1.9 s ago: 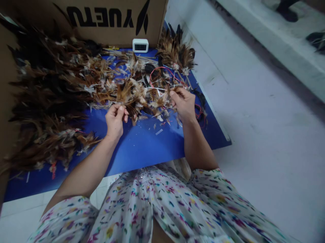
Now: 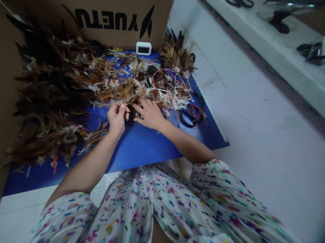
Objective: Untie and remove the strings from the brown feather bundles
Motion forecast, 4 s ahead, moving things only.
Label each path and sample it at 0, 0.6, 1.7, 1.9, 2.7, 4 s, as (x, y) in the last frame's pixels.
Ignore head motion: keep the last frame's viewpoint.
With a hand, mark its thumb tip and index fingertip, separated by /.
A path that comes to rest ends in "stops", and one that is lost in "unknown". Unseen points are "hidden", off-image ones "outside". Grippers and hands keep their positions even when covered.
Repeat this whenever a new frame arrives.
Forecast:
small brown feather bundle: (126, 93) (123, 93) (124, 92) (127, 93) (131, 95) (140, 104)
left hand: (127, 102)/(124, 107) (125, 100)/(121, 107) (125, 102)/(121, 107) (126, 102)/(122, 107) (131, 103)/(127, 109) (141, 112)/(137, 116)
right hand: (134, 118)/(133, 105) (143, 91)/(142, 88) (156, 147)/(151, 138) (161, 139)/(157, 133) (185, 118)/(185, 121) (149, 110)/(148, 109)

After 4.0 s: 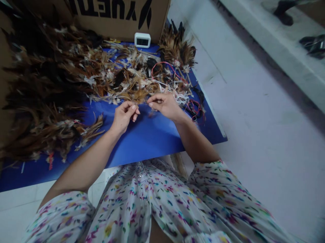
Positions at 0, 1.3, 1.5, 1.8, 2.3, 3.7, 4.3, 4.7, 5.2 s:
small brown feather bundle: (138, 98) (150, 118) (149, 118) (150, 118) (146, 110) (139, 95) (149, 109) (147, 109) (147, 107)
left hand: (140, 105)/(136, 111) (139, 116)/(141, 118) (139, 116)/(142, 118) (140, 115)/(142, 119) (142, 110)/(140, 114) (141, 106)/(134, 108) (144, 112)/(141, 112) (144, 111)/(141, 117) (143, 110)/(141, 117)
right hand: (148, 104)/(147, 104) (150, 111)/(144, 112) (149, 113)/(144, 113) (149, 113)/(143, 113) (162, 93)/(162, 90) (168, 118)/(167, 119) (148, 102)/(150, 101) (146, 108)/(148, 108) (144, 108)/(148, 108)

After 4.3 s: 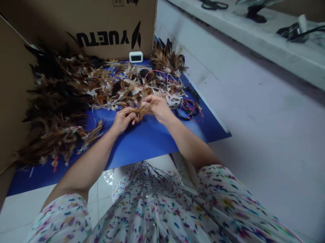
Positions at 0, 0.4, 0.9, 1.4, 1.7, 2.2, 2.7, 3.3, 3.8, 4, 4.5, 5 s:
small brown feather bundle: (142, 110) (140, 110) (140, 109) (140, 108) (140, 108) (140, 108) (139, 108) (137, 103) (136, 101) (134, 99) (126, 95) (130, 96)
left hand: (137, 113)/(137, 115) (138, 112)/(137, 119) (137, 112)/(137, 119) (138, 112)/(137, 119) (139, 112)/(137, 119) (138, 112)/(136, 120) (138, 113)/(136, 118) (137, 110)/(133, 114) (136, 110)/(133, 114) (134, 109)/(131, 112) (129, 104)/(125, 109) (133, 108)/(129, 111)
right hand: (139, 102)/(143, 103) (137, 108)/(141, 109) (136, 108)/(141, 109) (136, 109)/(141, 110) (137, 110)/(139, 111) (136, 111)/(140, 113) (136, 110)/(141, 112) (166, 93)/(168, 96) (168, 82)/(168, 87) (161, 91)/(160, 92) (143, 114)/(145, 115) (144, 116)/(146, 118)

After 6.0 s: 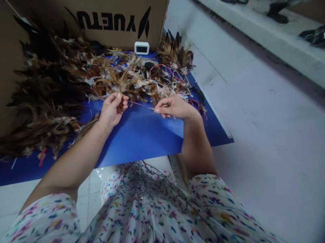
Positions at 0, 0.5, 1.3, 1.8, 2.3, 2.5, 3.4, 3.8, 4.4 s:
small brown feather bundle: (121, 84) (120, 83) (131, 86) (132, 87) (139, 96) (142, 99) (139, 103) (142, 107) (148, 104)
left hand: (124, 92)/(121, 98) (123, 92)/(119, 97) (133, 97)/(128, 102) (134, 97)/(128, 102) (134, 102)/(134, 105) (134, 104)/(135, 105) (132, 105)/(135, 106) (133, 109)/(136, 109) (136, 105)/(136, 107)
right hand: (154, 111)/(156, 113) (160, 115)/(161, 115) (131, 118)/(133, 100) (140, 105)/(141, 108) (141, 106)/(143, 109) (144, 104)/(143, 106) (142, 109)/(143, 111) (142, 101)/(143, 103) unknown

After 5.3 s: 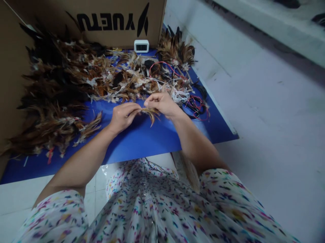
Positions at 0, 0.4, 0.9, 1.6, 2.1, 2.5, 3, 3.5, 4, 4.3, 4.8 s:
small brown feather bundle: (150, 113) (144, 98) (142, 108) (144, 98) (144, 96) (146, 93) (147, 94) (145, 97) stops
left hand: (140, 109)/(141, 111) (134, 103)/(135, 105) (135, 109)/(138, 112) (138, 103)/(137, 106) (135, 105)/(136, 108) (138, 105)/(139, 106) (140, 106)/(140, 106) (136, 107)/(138, 107) (141, 105)/(137, 105) (141, 104)/(135, 105) (139, 103)/(133, 103)
right hand: (142, 104)/(145, 105) (140, 110)/(140, 111) (143, 106)/(140, 108) (140, 105)/(149, 109) (135, 102)/(147, 108) (137, 100)/(144, 105) (137, 103)/(148, 107) (137, 106)/(149, 109) (138, 107)/(149, 109) (139, 108)/(148, 109) (140, 107)/(145, 109)

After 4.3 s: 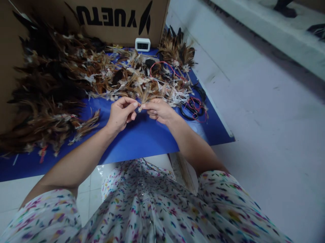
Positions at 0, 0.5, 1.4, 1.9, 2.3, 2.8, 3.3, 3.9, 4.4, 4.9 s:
small brown feather bundle: (144, 97) (144, 96) (140, 105) (143, 110) (144, 111) (145, 114) (147, 114) (150, 117) (151, 119) (151, 117)
left hand: (141, 103)/(135, 104) (140, 102)/(133, 102) (141, 104)/(135, 102) (144, 109)/(133, 104) (145, 109)/(134, 105) (146, 110)/(136, 107) (147, 112)/(139, 108) (150, 115)/(144, 113) (152, 119)/(146, 116) (149, 113)/(143, 112)
right hand: (139, 108)/(148, 109) (140, 107)/(145, 109) (140, 108)/(142, 109) (144, 108)/(146, 109) (146, 110)/(144, 105) (141, 109)/(141, 110) (144, 104)/(144, 102) (143, 105)/(145, 103) (142, 105)/(144, 103) (150, 92)/(152, 93)

